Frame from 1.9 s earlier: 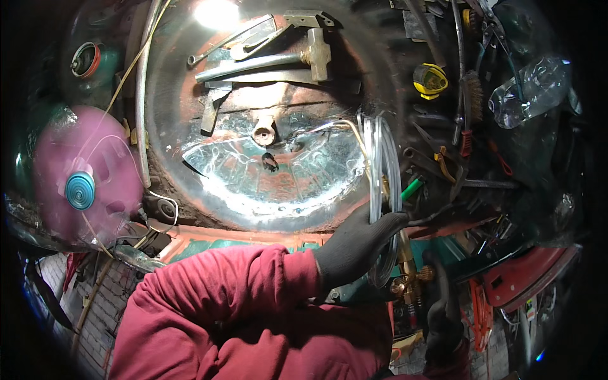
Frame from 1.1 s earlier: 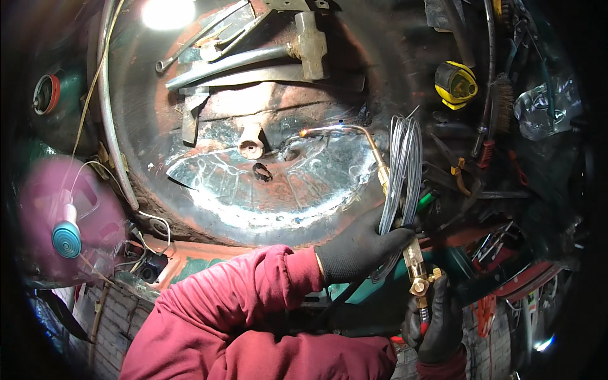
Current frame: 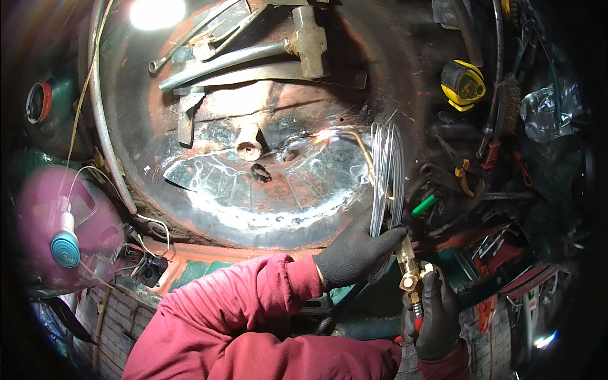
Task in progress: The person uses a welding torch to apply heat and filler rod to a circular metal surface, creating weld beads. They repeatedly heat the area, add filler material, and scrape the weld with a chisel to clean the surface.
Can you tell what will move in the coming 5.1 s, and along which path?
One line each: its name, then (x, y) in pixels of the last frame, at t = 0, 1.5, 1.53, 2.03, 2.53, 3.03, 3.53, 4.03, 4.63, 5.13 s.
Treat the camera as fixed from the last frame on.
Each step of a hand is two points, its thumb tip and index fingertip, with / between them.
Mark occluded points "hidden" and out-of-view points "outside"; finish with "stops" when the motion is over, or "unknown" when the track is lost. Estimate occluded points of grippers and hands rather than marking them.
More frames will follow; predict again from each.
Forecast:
brass welding torch: (393, 217) (391, 220) (390, 220) (393, 217) (392, 216) (382, 225) (311, 261) (299, 261) (284, 255) (280, 251)
coil of silver filler wire: (388, 190) (381, 191) (382, 191) (385, 187) (383, 187) (370, 197) (255, 244) (246, 257) (236, 260) (237, 259)
small metal chipping hammer: (498, 196) (498, 196) (498, 196) (498, 196) (498, 196) (498, 196) (491, 192) (485, 190) (488, 216) (346, 155)
left hand: (405, 231)/(401, 225) (399, 237)/(397, 217) (399, 237)/(396, 217) (401, 233)/(398, 216) (400, 233)/(397, 215) (394, 246)/(391, 228) (325, 287)/(315, 263) (316, 299)/(317, 289) (315, 301)/(302, 270) (318, 303)/(304, 281)
right hand: (437, 271)/(412, 275) (432, 270)/(408, 277) (431, 270)/(409, 277) (432, 269)/(410, 281) (431, 269)/(409, 280) (446, 280)/(427, 265) (494, 178)/(504, 164) (510, 179)/(511, 169) (494, 239)/(499, 216) (366, 193)/(365, 164)

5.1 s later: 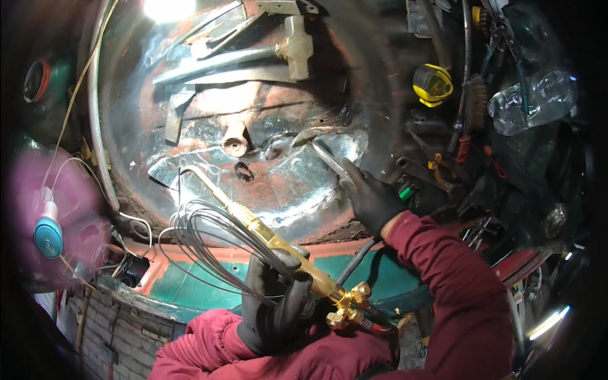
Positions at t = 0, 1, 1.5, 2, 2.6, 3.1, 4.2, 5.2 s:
brass welding torch: (268, 237) (270, 239) (271, 235) (269, 238) (273, 233) (272, 235) (352, 217) (302, 248)
coil of silver filler wire: (226, 247) (228, 252) (229, 245) (227, 250) (232, 245) (233, 248) (346, 182) (257, 234)
small metal chipping hammer: (325, 156) (317, 158) (317, 150) (298, 163) (333, 128) (309, 159) (498, 242) hidden
left hand: (307, 290)/(293, 266) (307, 282)/(291, 260) (306, 283)/(291, 259) (307, 286)/(289, 259) (309, 285)/(290, 258) (310, 284)/(293, 259) (358, 222)/(357, 213) (319, 277)/(310, 254)
right hand: (345, 190)/(344, 163) (356, 196)/(331, 165) (355, 197)/(328, 167) (354, 197)/(324, 172) (357, 177)/(351, 142) (349, 197)/(330, 167) (477, 265)/(490, 261) (457, 174)/(472, 154)

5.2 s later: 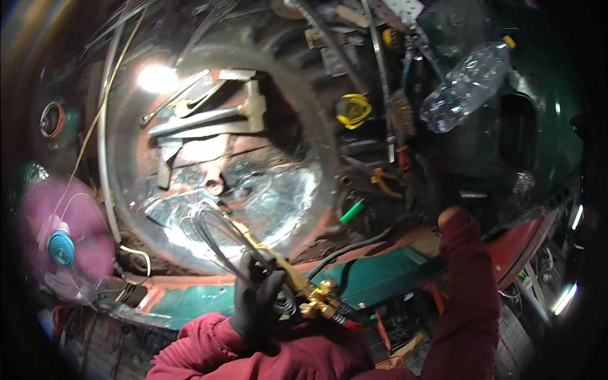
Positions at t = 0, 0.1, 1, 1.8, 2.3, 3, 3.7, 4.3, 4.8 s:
brass welding torch: (266, 255) (266, 257) (312, 228) (306, 227) (309, 227) (309, 228) (249, 255) stops
coil of silver filler wire: (230, 245) (223, 246) (294, 198) (290, 205) (294, 205) (294, 205) (213, 248) stops
wire brush with red handle: (402, 131) (402, 131) (447, 135) (425, 140) (422, 142) (412, 143) (261, 181) (254, 193) (311, 176)
left hand: (283, 278)/(273, 260) (279, 279)/(269, 264) (316, 232)/(314, 226) (312, 232)/(311, 227) (314, 234)/(313, 227) (314, 234)/(312, 228) (267, 277)/(257, 262) stops
right hand: (409, 180)/(420, 159) (395, 160)/(409, 150) (443, 179)/(451, 166) (431, 180)/(429, 172) (432, 178)/(429, 171) (422, 179)/(422, 170) (281, 200)/(274, 183) (293, 210)/(275, 196) (317, 193)/(304, 180)

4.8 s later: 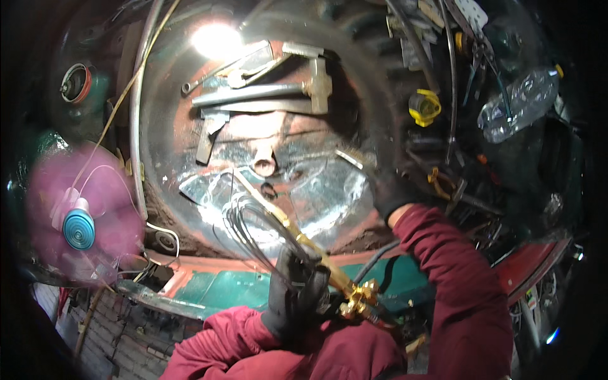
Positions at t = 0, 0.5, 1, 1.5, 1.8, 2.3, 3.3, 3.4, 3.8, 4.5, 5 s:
brass welding torch: (304, 241) (301, 240) (305, 238) (295, 234) (298, 236) (310, 228) (372, 207) (373, 208) (378, 199) (384, 203) (385, 202)
coil of silver filler wire: (264, 237) (261, 236) (263, 232) (256, 240) (253, 239) (272, 229) (377, 194) (381, 192) (395, 189) (401, 192) (400, 191)
wire brush with red handle: (359, 162) (320, 174) (359, 162) (489, 156) (469, 149) (464, 146) stops
left hand: (323, 267)/(313, 251) (323, 268)/(311, 252) (324, 266)/(310, 247) (321, 270)/(308, 252) (322, 269)/(306, 251) (334, 262)/(319, 243) (401, 239)/(396, 226) (404, 235)/(397, 223) (404, 238)/(399, 215) (409, 241)/(402, 218) (410, 237)/(405, 222)
right hand: (366, 181)/(353, 166) (348, 193)/(336, 177) (369, 182)/(356, 165) (486, 181)/(497, 162) (488, 177)/(497, 159) (432, 241)/(428, 211) (410, 297)/(433, 252) (409, 295)/(429, 257) (414, 284)/(418, 268) (413, 289)/(412, 276) (414, 292)/(413, 276)

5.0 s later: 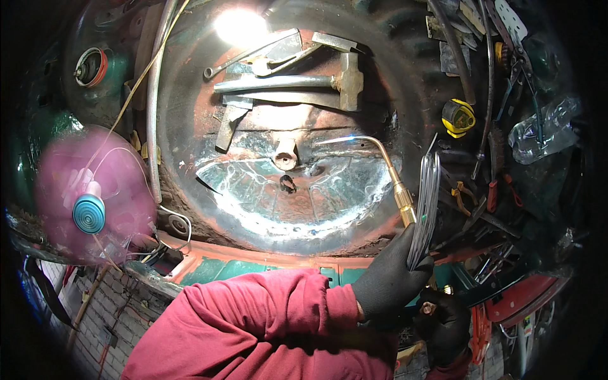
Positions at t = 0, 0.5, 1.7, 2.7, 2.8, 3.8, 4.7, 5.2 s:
brass welding torch: (409, 217) (420, 219) (422, 221) (416, 214) (416, 212) (410, 215) (396, 228) (394, 226)
coil of silver filler wire: (426, 209) (345, 192) (244, 204) (286, 231) (290, 230) (233, 243) (222, 244) (223, 243)
left hand: (428, 258)/(426, 241) (338, 239)/(341, 220) (233, 217)/(229, 199) (300, 245)/(300, 231) (309, 245)/(306, 230) (311, 260)/(314, 219) (303, 250)/(311, 218) (306, 249)/(314, 217)
right hand: (420, 312)/(422, 296) (423, 311)/(431, 287) (417, 310)/(427, 287) (432, 295)/(433, 278) (431, 292)/(433, 276) (423, 296)/(426, 274) (420, 318)/(426, 294) (420, 316)/(424, 291)

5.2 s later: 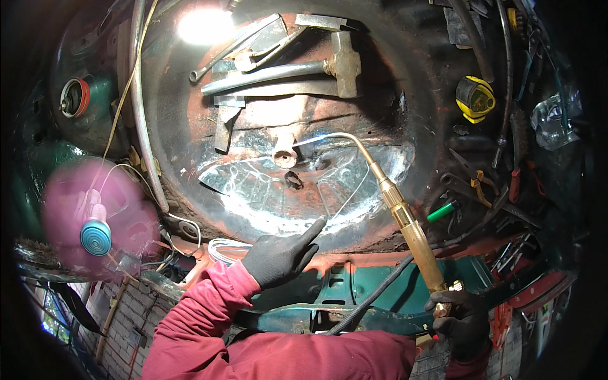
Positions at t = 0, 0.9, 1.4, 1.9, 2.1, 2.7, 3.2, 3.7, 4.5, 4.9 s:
brass welding torch: (408, 223) (417, 213) (414, 210) (416, 210) (418, 203) (416, 197) (414, 198) (413, 199) (408, 207) (417, 219)
left hand: (314, 251)/(321, 217) (308, 244)/(315, 211) stops
right hand: (432, 323)/(438, 296) (430, 305)/(435, 282) (425, 290)/(429, 270) (431, 298)/(433, 273) (437, 301)/(442, 273) (437, 281)/(439, 260) (436, 280)/(435, 258) (436, 280)/(436, 259) (439, 308)/(448, 264) (469, 282)/(452, 286)

